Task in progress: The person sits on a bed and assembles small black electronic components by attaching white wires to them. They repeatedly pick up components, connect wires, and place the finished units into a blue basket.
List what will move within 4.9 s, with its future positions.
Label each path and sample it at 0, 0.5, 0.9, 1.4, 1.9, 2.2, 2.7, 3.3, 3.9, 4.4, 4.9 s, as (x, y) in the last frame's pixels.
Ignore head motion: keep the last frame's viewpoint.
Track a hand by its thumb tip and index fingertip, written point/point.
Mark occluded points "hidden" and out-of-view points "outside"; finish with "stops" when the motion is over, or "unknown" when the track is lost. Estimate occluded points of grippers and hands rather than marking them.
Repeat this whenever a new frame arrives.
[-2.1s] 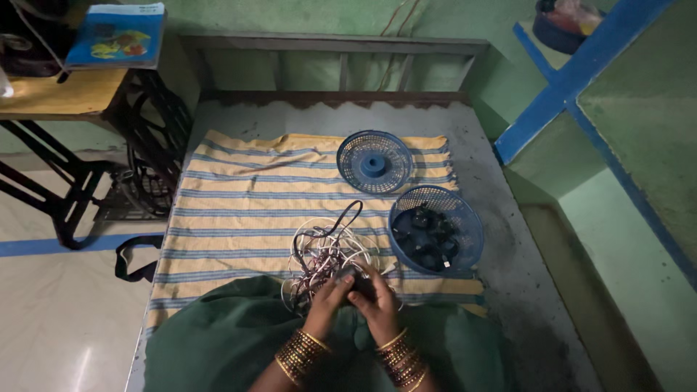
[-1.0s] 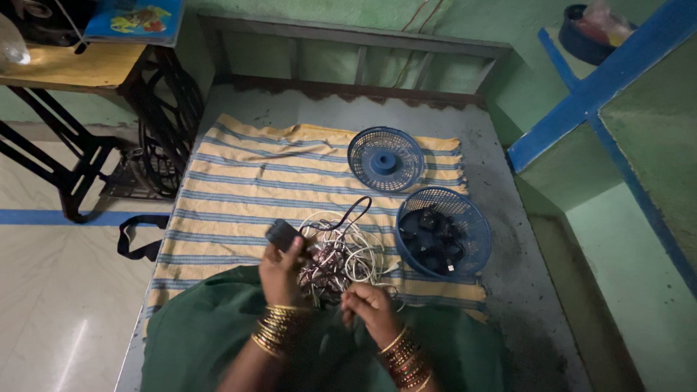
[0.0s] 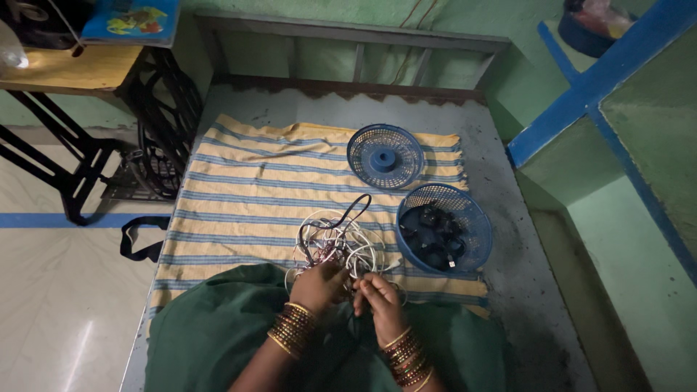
black charger with cable: (333, 272) (334, 254) (335, 260) (314, 250) (315, 249) (312, 252) (307, 243) (307, 249) (295, 247) (301, 240) (302, 243)
left hand: (345, 272)/(342, 276) (345, 275)/(350, 278) (323, 260)/(328, 263) (310, 243)/(316, 246) (354, 268)/(353, 276) (354, 279)/(352, 280) (318, 253)/(317, 255) (354, 286)/(354, 295) (340, 279)/(340, 285) (353, 277)/(351, 278) (310, 259)/(308, 270)
right hand: (365, 282)/(357, 286) (352, 290)/(350, 297) (345, 296)/(345, 303) (346, 321)/(344, 330) (355, 289)/(350, 296) (354, 290)/(348, 290) (343, 313)/(339, 319) (355, 307)/(353, 307) (348, 292)/(349, 301) (358, 296)/(356, 301) (356, 296)/(358, 302)

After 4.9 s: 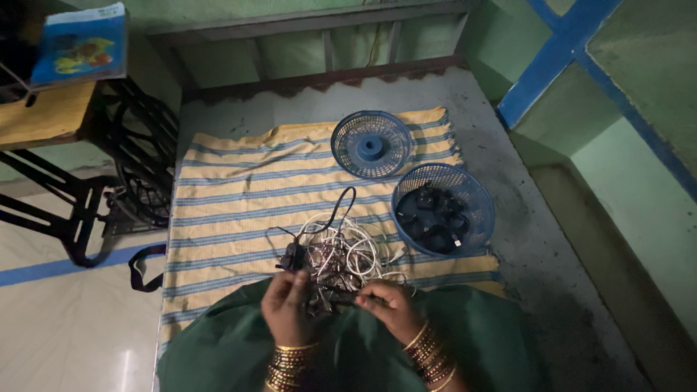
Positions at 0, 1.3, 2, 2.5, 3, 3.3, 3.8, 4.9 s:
black charger with cable: (293, 257) (283, 267) stops
left hand: (303, 273)/(303, 284) (343, 289)/(339, 297) (352, 302)/(349, 302) (272, 294)/(273, 297) (318, 270)/(323, 272) (362, 291)/(354, 292) (349, 298)/(339, 303) (374, 310)/(369, 303)
right hand: (359, 301)/(363, 307) (371, 297)/(363, 288) (357, 312)/(352, 305) (356, 313)/(365, 307) (369, 293)/(372, 296) (367, 301)/(363, 296) (358, 303)/(357, 303) (360, 331)/(353, 305)

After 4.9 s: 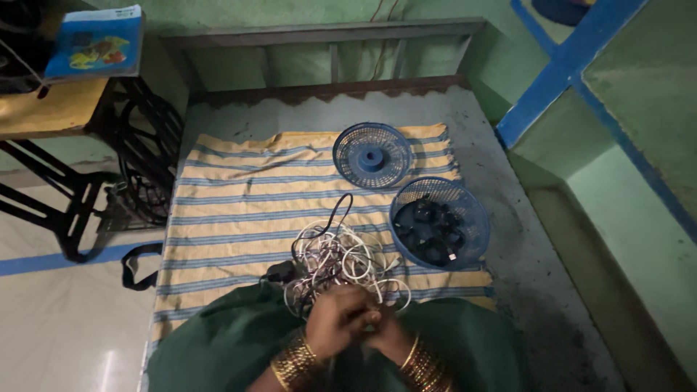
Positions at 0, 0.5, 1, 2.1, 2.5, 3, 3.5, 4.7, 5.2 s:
left hand: (374, 314)/(369, 306) (317, 272)/(316, 274) (259, 240)/(260, 242) (346, 275)/(345, 276) (273, 238)/(271, 240) (217, 237)/(215, 241) (275, 248)/(259, 257) (369, 296)/(368, 292) (362, 291)/(364, 286)
right hand: (356, 337)/(351, 311) (344, 326)/(355, 324) (343, 344)/(354, 341) (356, 301)/(358, 304) (341, 319)/(345, 325) (372, 325)/(375, 328) (408, 267)/(407, 270) (378, 285)/(375, 276) (366, 282)/(362, 283)

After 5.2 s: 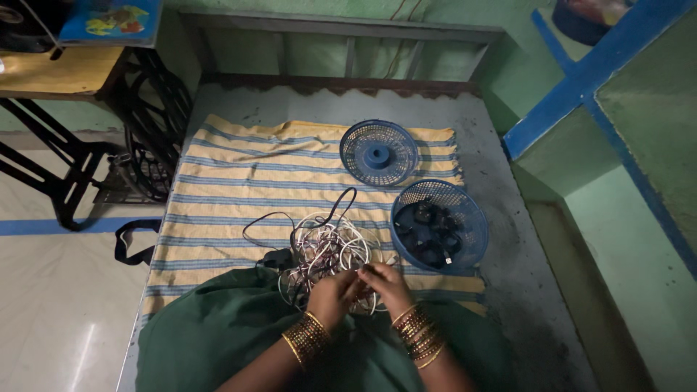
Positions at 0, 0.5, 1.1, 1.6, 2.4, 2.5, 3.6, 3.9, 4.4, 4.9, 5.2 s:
left hand: (359, 280)/(361, 275) (365, 294)/(367, 299) (370, 310)/(374, 314) (356, 288)/(360, 294) (357, 291)/(361, 294) (359, 292)/(362, 297) (358, 305)/(350, 305) (358, 300)/(356, 301) (351, 301)/(351, 298) (342, 299)/(335, 304) (340, 305)/(335, 306)
right hand: (363, 271)/(359, 273) (382, 260)/(384, 262) (405, 241)/(406, 250) (371, 256)/(364, 255) (364, 268)/(370, 272) (370, 263)/(375, 267) (365, 299)/(366, 293) (373, 272)/(380, 275) (407, 243)/(415, 248) (352, 280)/(353, 282) (359, 301)/(361, 300)

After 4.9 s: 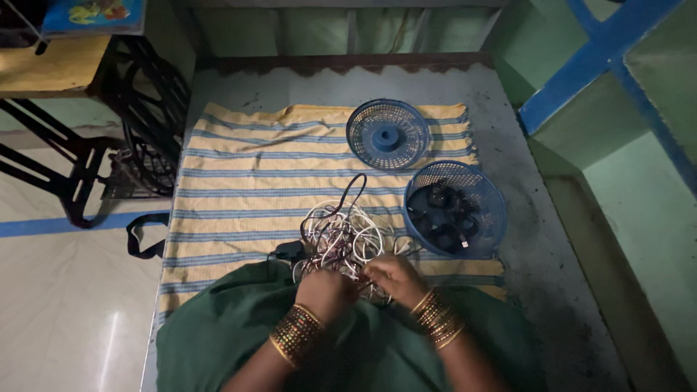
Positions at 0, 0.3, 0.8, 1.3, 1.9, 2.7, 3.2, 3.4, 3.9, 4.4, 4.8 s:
black charger with cable: (289, 252) (288, 249) (290, 253) (290, 253) (285, 249) (290, 249) (303, 268) (304, 274) (342, 281) (361, 280) (362, 273)
left hand: (355, 293)/(349, 298) (354, 299)/(349, 299) (363, 291)/(360, 284) (351, 276)/(352, 273) (329, 245)/(332, 251) (375, 288)/(377, 284) (366, 278)/(369, 279) (358, 279)/(361, 284) (353, 279)/(356, 280) (370, 281)/(373, 278) (366, 275)/(374, 274)
right hand: (365, 273)/(367, 275) (373, 293)/(376, 292) (404, 260)/(402, 268) (513, 229)/(515, 233) (406, 265)/(402, 259) (386, 277)/(392, 282) (444, 225)/(442, 229) (462, 225)/(461, 228) (388, 263)/(387, 244) (382, 276)/(383, 279) (408, 249)/(405, 254)

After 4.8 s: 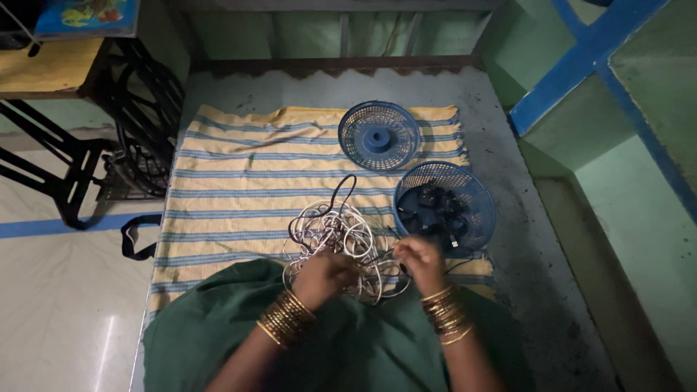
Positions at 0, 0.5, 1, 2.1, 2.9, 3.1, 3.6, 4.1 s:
black charger with cable: (351, 272) (341, 275) (358, 284) (318, 244) (347, 281) (310, 287) (276, 265) (261, 268)
left hand: (354, 273)/(362, 272) (351, 269)/(345, 262) (350, 300)/(357, 269) (323, 245)/(327, 236) (357, 271)/(352, 284) (312, 259)/(301, 284) (268, 223)/(268, 249) (348, 253)/(331, 266)
right hand: (397, 248)/(394, 253) (393, 267)/(390, 274) (363, 293)/(356, 296) (392, 263)/(392, 273) (365, 283)/(357, 278) (370, 275)/(368, 276) (384, 266)/(381, 271) (370, 269)/(366, 273)

